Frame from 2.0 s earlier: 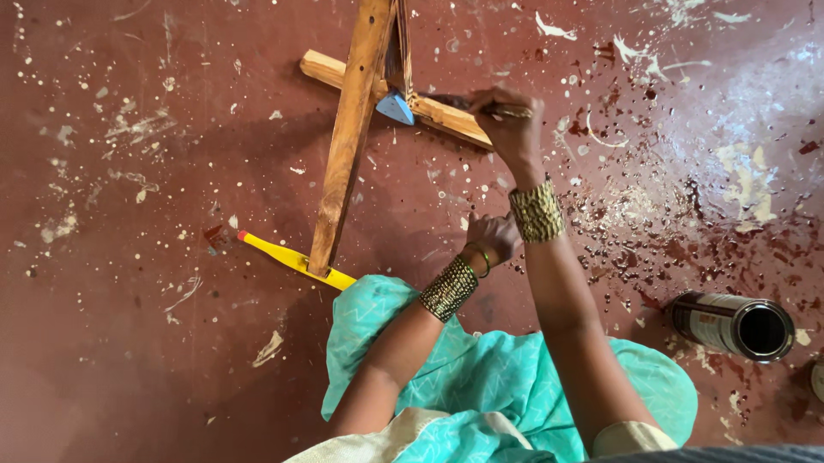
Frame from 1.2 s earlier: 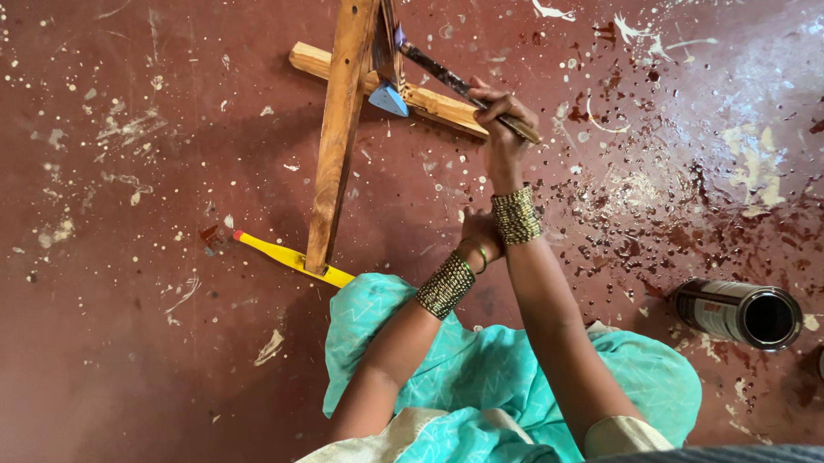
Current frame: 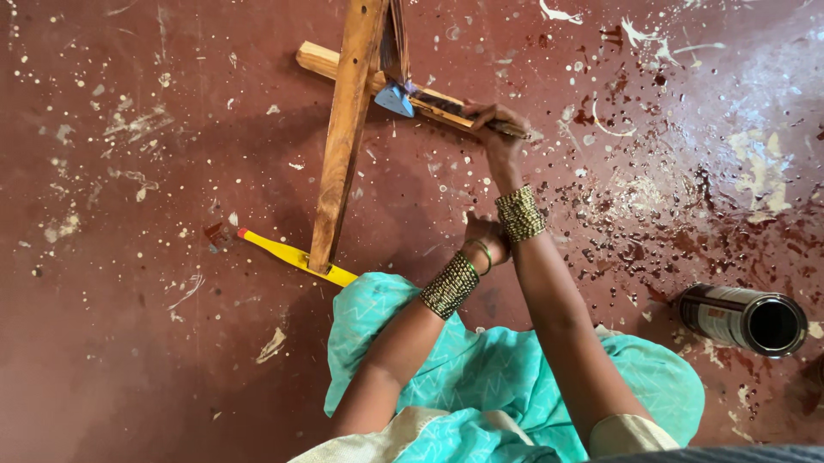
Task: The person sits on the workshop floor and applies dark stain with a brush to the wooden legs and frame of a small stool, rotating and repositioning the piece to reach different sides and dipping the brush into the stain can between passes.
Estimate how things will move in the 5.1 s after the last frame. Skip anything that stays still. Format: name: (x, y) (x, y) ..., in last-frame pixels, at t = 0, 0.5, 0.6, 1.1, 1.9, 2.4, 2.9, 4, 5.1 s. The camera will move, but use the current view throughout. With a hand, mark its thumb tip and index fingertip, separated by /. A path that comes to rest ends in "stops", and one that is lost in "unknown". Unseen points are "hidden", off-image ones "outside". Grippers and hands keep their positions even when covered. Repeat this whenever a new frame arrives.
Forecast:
long-handled paintbrush: (463, 112) (487, 82) (497, 81) (481, 95) (470, 89) (460, 85) (453, 87) (459, 93) (451, 88)
left hand: (512, 242)/(506, 237) (516, 245)/(507, 237) (517, 246)/(508, 237) (517, 247)/(509, 235) (515, 246)/(508, 238) (516, 246)/(511, 233) (523, 248)/(515, 235) stops
right hand: (474, 96)/(473, 110) (506, 87)/(515, 83) (514, 89)/(523, 85) (493, 77)/(498, 75) (476, 71)/(483, 64) (461, 70)/(463, 66) (449, 77)/(450, 77) (460, 83)/(462, 85) (444, 71)/(447, 83)

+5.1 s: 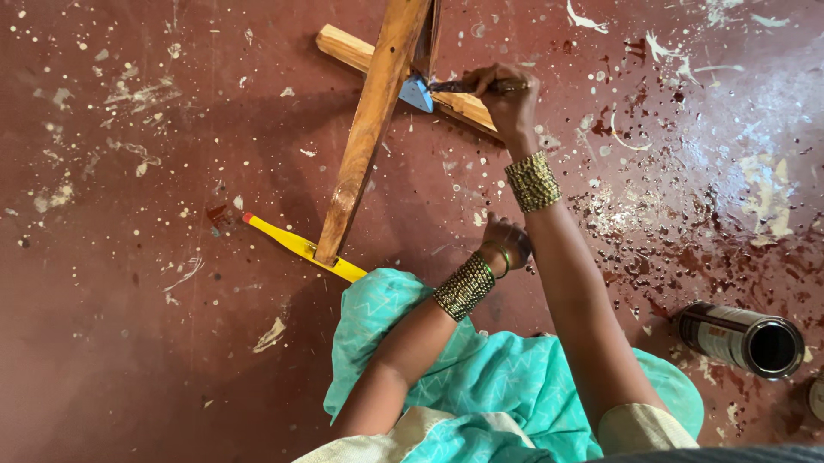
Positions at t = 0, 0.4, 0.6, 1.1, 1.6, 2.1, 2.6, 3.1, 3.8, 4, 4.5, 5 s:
long-handled paintbrush: (474, 86) (487, 78) (513, 77) (475, 91) (494, 99) (529, 113) (502, 100) (522, 95) (548, 123) (500, 103) (469, 97) (480, 99)
right hand: (469, 69)/(471, 81) (494, 50)/(491, 63) (520, 63)/(525, 67) (475, 77)/(470, 81) (507, 69)/(510, 65) (541, 85)/(541, 82) (511, 74)/(510, 70) (516, 84)/(515, 73) (546, 131)/(535, 129) (496, 114)/(492, 118) (467, 100)/(461, 103) (491, 88)/(478, 111)

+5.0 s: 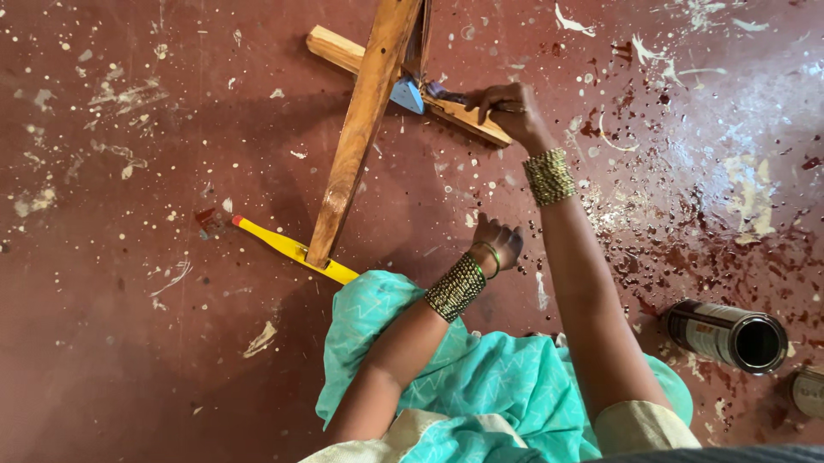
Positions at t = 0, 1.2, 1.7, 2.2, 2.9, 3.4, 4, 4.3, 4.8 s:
long-handled paintbrush: (471, 100) (554, 132) (518, 135) (563, 123) (570, 143) (549, 133) (487, 83) (486, 79) (474, 96)
right hand: (482, 90)/(469, 112) (543, 125)/(541, 138) (516, 138)/(512, 140) (558, 112)/(558, 121) (584, 117)/(588, 113) (558, 107)/(559, 103) (484, 49)/(487, 46) (485, 47)/(487, 45) (478, 59)/(481, 56)

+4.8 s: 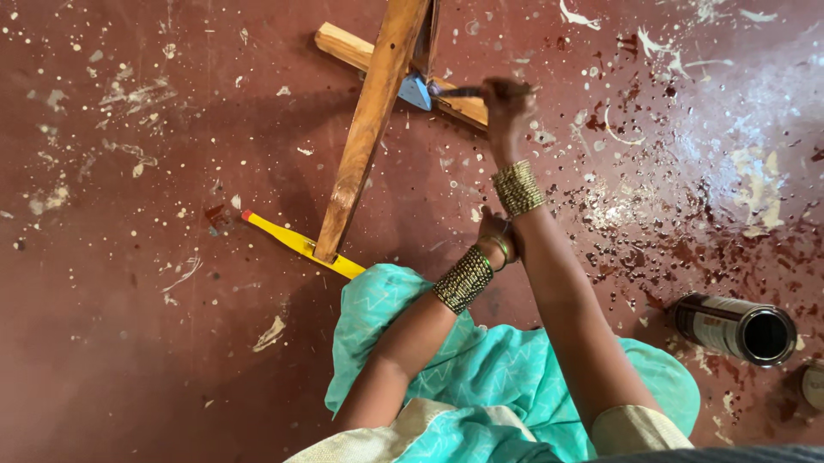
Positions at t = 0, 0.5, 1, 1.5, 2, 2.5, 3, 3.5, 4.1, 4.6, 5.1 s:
long-handled paintbrush: (479, 91) (562, 117) (671, 263) (669, 268) (665, 285) (659, 287) (645, 269) (644, 278) (656, 287) (661, 293) (645, 255)
wooden stool frame with yellow handle: (388, 64) (388, 64) (388, 64) (372, 92) (369, 82) (345, 48) (353, 28) (422, 30) (435, 39) (439, 23) (426, 10)
left hand: (522, 246)/(515, 232) (528, 242)/(523, 206) (512, 230)/(510, 197) (331, 252)/(302, 235) (376, 269)/(351, 250) (333, 224)/(292, 216) (277, 205)/(227, 210) (269, 179)/(237, 171) (258, 118)/(234, 130) (266, 45)/(185, 31) (244, 40)/(181, 30)
right hand: (482, 54)/(485, 51) (570, 101)/(572, 102) (678, 268)/(693, 265) (684, 275)/(697, 270) (679, 284)/(692, 281) (674, 282)/(685, 277) (658, 269)/(667, 265) (652, 279)/(663, 275) (670, 297)/(679, 294) (670, 300)/(680, 297) (666, 263)/(672, 260)

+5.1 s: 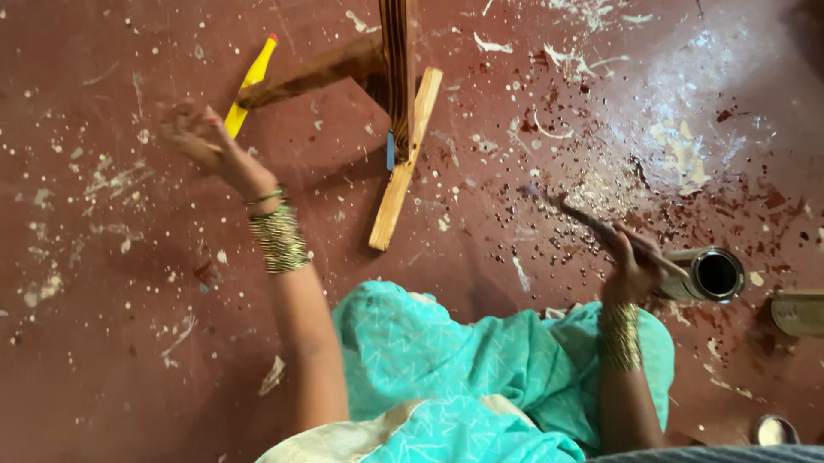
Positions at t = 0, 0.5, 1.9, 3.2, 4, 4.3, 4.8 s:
long-handled paintbrush: (603, 230) (479, 109) (455, 131) (455, 138) (462, 80) (467, 95) (452, 138)
left hand: (211, 111)/(155, 114) (327, 156)/(305, 147) (318, 155)/(296, 141) (313, 153)/(289, 141) (315, 151)/(294, 140) (320, 151)/(299, 139) (316, 147)/(291, 135)
right hand: (621, 233)/(626, 229) (483, 104)/(488, 98) (453, 122)/(453, 119) (449, 121)/(449, 121) (454, 66)/(457, 58) (460, 74)/(457, 72) (449, 127)/(447, 121)

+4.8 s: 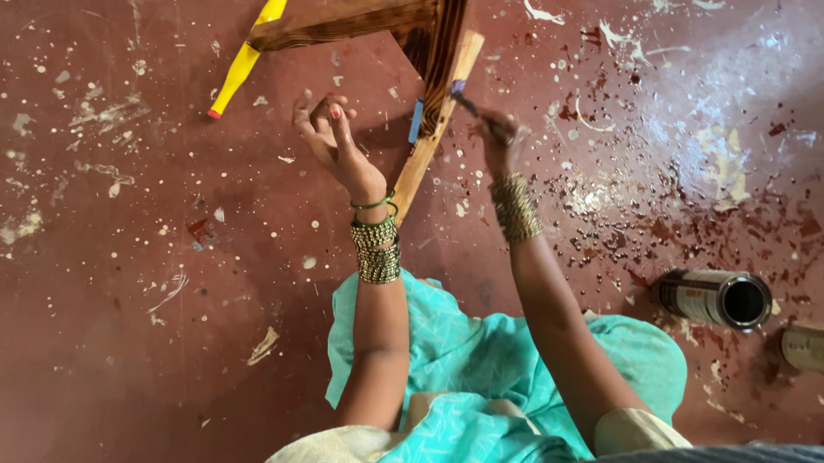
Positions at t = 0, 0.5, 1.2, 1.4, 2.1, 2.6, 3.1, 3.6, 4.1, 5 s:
long-handled paintbrush: (482, 116) (447, 181) (427, 238) (442, 236) (448, 249) (489, 246) (546, 240) (576, 220) (540, 191) (518, 20)
left hand: (334, 109)/(307, 90) (326, 93)/(291, 78) (334, 141)/(304, 124) (329, 163)/(302, 147) (337, 165)/(307, 151) (353, 160)/(321, 145) (365, 164)/(333, 149) (371, 165)/(342, 149) (379, 166)/(352, 148) (395, 162)/(374, 142)
right hand: (480, 102)/(479, 95) (440, 188)/(438, 173) (428, 240)/(424, 227) (440, 238)/(439, 224) (436, 239)/(437, 229) (503, 240)/(498, 227) (565, 241)/(574, 223) (546, 244)/(539, 227) (529, 233)/(547, 211) (520, 42)/outside

